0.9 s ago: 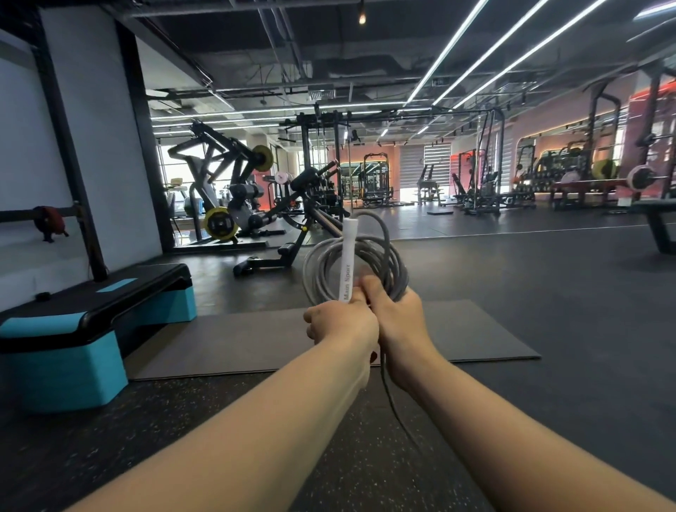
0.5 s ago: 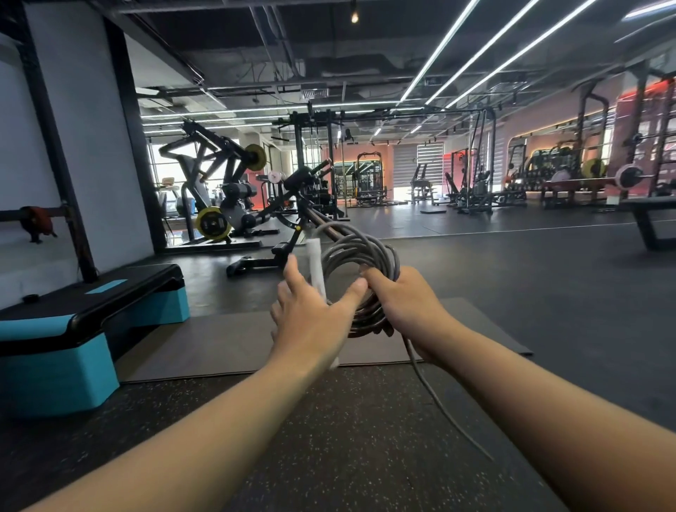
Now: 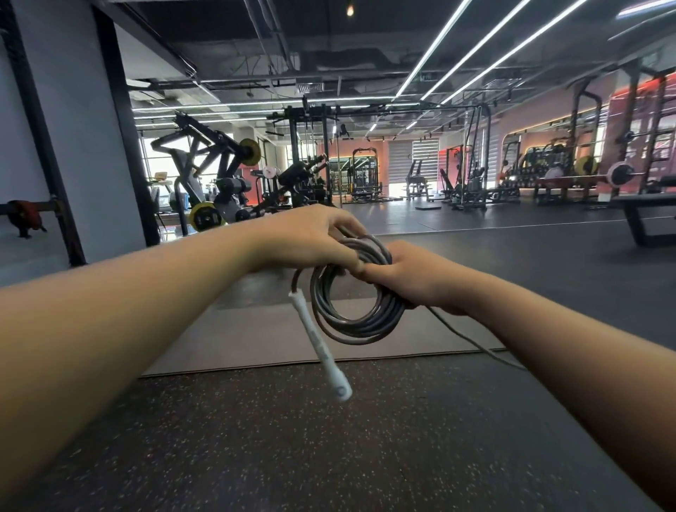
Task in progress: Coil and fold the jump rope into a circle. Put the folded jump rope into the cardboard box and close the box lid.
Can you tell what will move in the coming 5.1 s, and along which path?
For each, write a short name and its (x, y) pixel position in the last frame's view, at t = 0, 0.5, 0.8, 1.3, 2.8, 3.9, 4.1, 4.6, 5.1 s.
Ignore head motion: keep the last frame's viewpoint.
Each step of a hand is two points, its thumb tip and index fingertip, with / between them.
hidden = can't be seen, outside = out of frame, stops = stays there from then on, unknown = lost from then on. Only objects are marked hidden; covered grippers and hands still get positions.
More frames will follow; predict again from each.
gray jump rope with white handle: (355, 293) (337, 330) (297, 309) (323, 217) outside hidden hidden outside hidden
left hand: (359, 265)/(365, 233) (384, 271)/(351, 310) (326, 243)/(300, 283) (257, 194)/(295, 217) outside unknown
right hand: (351, 268)/(374, 286) (352, 308)/(362, 306) (404, 281)/(418, 310) (394, 272)/(369, 268) (18, 387)/(35, 398) unknown

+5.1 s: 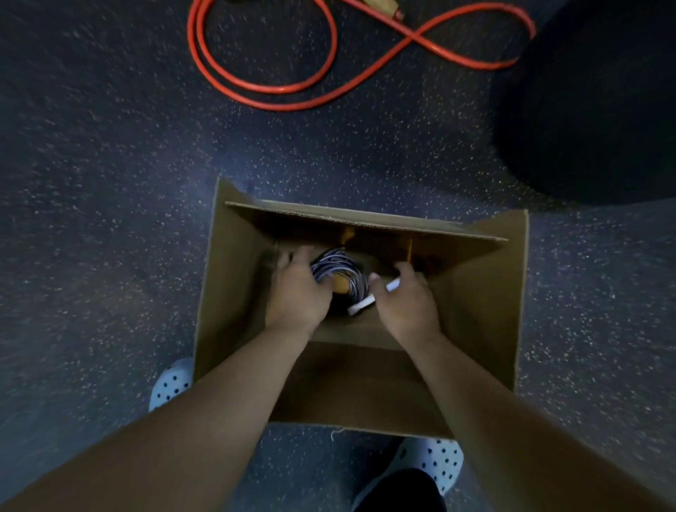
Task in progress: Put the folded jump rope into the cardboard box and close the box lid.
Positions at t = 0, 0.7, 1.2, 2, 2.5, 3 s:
brown cardboard box: (361, 315) (371, 301) (353, 301) (352, 308) (353, 297) (350, 292)
left hand: (328, 271)/(312, 242) (282, 263)/(235, 205) (340, 305)/(323, 241) (336, 443)/(355, 336) (333, 307)/(342, 269) (331, 293)/(340, 270)
right hand: (374, 273)/(395, 258) (425, 241)/(446, 178) (362, 312)/(393, 262) (378, 222)/(400, 164) (369, 312)/(365, 280) (365, 307)/(357, 279)

